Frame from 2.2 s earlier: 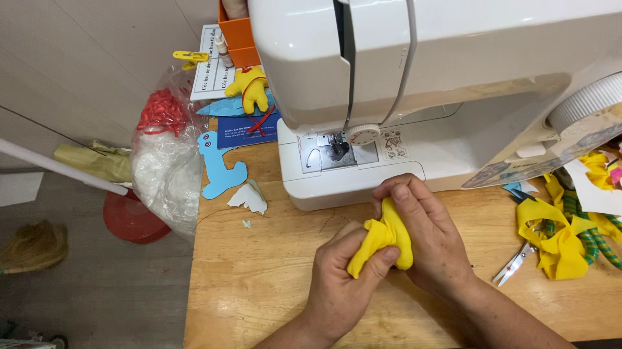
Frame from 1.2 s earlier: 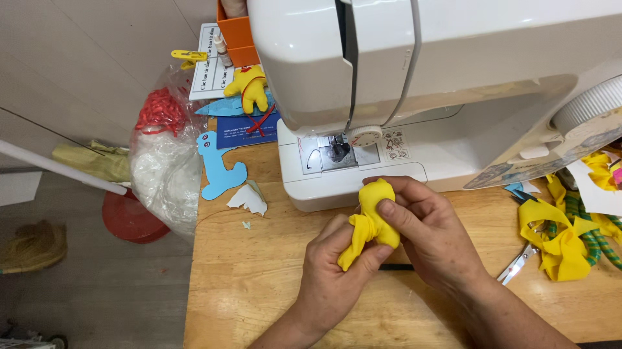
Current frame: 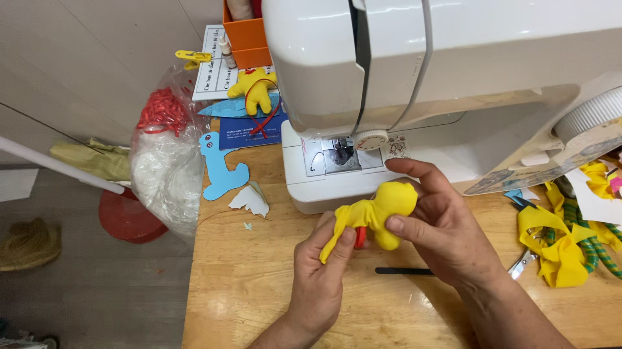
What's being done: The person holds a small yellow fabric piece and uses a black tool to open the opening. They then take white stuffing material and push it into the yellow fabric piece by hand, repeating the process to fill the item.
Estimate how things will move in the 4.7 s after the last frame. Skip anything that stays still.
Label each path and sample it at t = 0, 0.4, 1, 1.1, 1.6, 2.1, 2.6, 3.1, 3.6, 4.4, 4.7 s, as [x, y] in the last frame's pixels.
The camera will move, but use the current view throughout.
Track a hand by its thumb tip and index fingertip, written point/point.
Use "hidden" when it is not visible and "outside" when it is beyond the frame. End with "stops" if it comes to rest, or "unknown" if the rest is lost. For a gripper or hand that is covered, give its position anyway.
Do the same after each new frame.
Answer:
yellow fabric toy piece with red loop: [373, 213] [375, 223] [385, 222] [382, 226] [365, 231] [353, 242] [335, 228] [323, 247] [318, 239] [353, 230] [358, 227]
left hand: [348, 229]/[366, 240] [343, 242]/[349, 236] [346, 267]/[351, 273] [353, 278]/[356, 275] [359, 272]/[333, 198] [352, 243]/[343, 223] [321, 220]/[317, 203] [313, 234]/[295, 225] [300, 232]/[288, 228] [347, 241]/[352, 239] [352, 241]/[356, 235]
right hand: [391, 219]/[390, 164] [398, 207]/[393, 173] [401, 209]/[398, 172] [395, 215]/[393, 177] [378, 240]/[373, 210] [375, 243]/[361, 209] [373, 240]/[353, 195] [370, 268]/[370, 263] [360, 286]/[360, 251] [371, 244]/[376, 240] [365, 248]/[365, 241]

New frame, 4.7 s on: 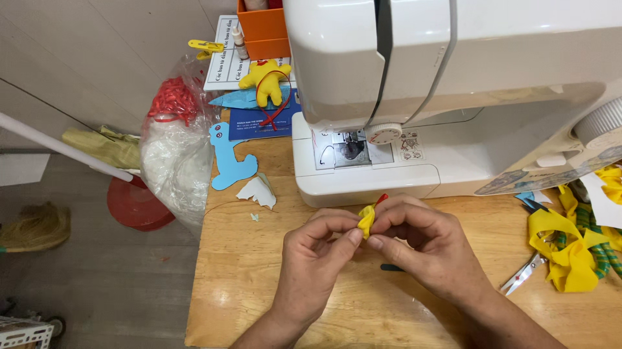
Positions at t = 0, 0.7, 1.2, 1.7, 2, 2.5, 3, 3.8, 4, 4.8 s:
yellow fabric toy piece with red loop: [366, 221] [366, 223] [374, 240] [367, 245] [360, 241] [367, 229] [365, 245] [372, 229] [370, 237] [370, 240]
left hand: [359, 235]/[364, 230] [364, 234]/[364, 236] [370, 233]/[366, 230] [365, 227]/[362, 232] [351, 225]/[351, 227] [356, 233]/[360, 230] [356, 226]/[356, 229] [361, 233]/[353, 229] [356, 242]/[346, 238] [352, 237]/[347, 234]
right hand: [372, 242]/[373, 236] [373, 239]/[374, 239] [389, 229]/[388, 211] [377, 238]/[379, 226] [377, 229]/[374, 234] [382, 226]/[372, 231] [383, 224]/[372, 219] [392, 215]/[390, 221] [394, 212]/[393, 214] [387, 212]/[388, 213]

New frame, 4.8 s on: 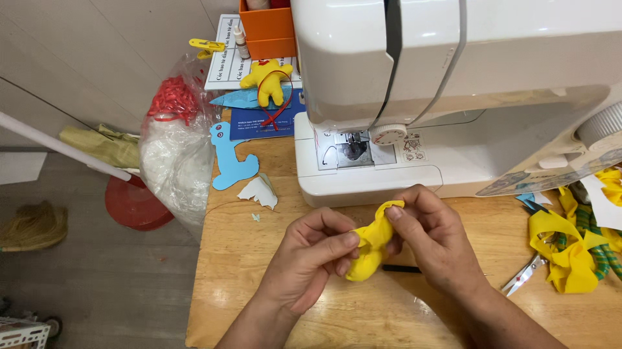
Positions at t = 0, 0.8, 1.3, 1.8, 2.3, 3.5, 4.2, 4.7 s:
yellow fabric toy piece with red loop: [373, 240] [373, 211] [371, 213] [367, 202] [374, 212] [386, 236] [364, 231] [368, 232]
left hand: [356, 237]/[350, 235] [360, 227]/[358, 228] [367, 232]/[368, 226] [365, 229]/[367, 230] [363, 232]/[361, 228] [365, 223]/[355, 186] [243, 186]/[237, 171] [211, 172]/[213, 170]
right hand: [390, 213]/[392, 214] [385, 229]/[384, 229] [380, 231]/[381, 238] [377, 239]/[377, 223] [393, 228]/[388, 227] [405, 224]/[411, 214] [393, 222]/[394, 219] [392, 224]/[397, 214]

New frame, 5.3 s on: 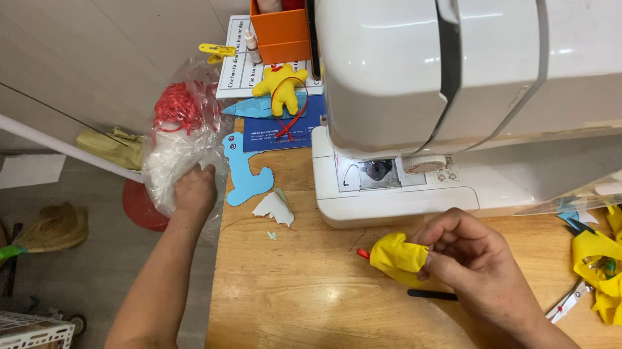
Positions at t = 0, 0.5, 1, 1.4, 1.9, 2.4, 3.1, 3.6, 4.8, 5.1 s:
yellow fabric toy piece with red loop: [398, 257] [394, 255] [395, 254] [397, 257] [401, 260] [407, 253] [405, 243] [427, 240] [420, 208] [417, 217]
clump of white stuffing: hidden hidden hidden [194, 162] [170, 197] [421, 331] [391, 307] [391, 323] [380, 290] [382, 285]
left hand: [203, 185]/[207, 177] [230, 186]/[228, 174] [232, 164]/[232, 168] [203, 170]/[201, 157] [199, 185]/[179, 164] [423, 326]/[420, 305] [380, 284]/[392, 272] [399, 272]/[411, 267] [373, 285]/[410, 213] [404, 261]/[402, 229]
right hand: [423, 258]/[424, 248] [419, 260]/[422, 248] [424, 260]/[423, 251] [423, 261]/[425, 253] [423, 261]/[430, 247] [421, 293]/[443, 264] [418, 291]/[426, 285] [424, 274]/[417, 271] [435, 235]/[433, 240] [419, 253]/[418, 250]

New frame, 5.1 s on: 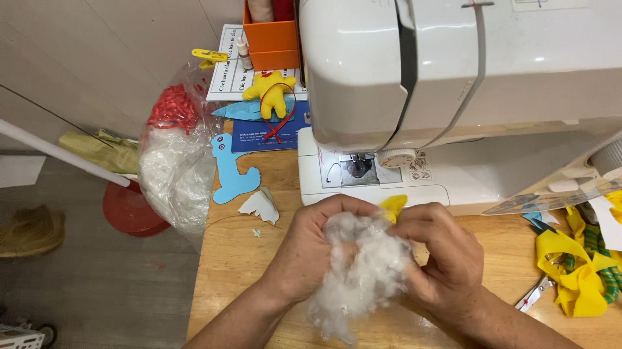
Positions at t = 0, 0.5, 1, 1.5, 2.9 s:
yellow fabric toy piece with red loop: [393, 207] [394, 216] [409, 207] [388, 228] [394, 204]
clump of white stuffing: [360, 271] [361, 266] [373, 274] [364, 295] [382, 280]
left hand: [380, 249]/[379, 219] [369, 240]/[360, 211] [359, 243]/[381, 224] [364, 245]/[367, 229] [366, 256]/[380, 196]
right hand: [393, 238]/[393, 236] [390, 246]/[380, 245] [400, 236]/[394, 234] [394, 263]/[395, 260] [410, 239]/[410, 234]

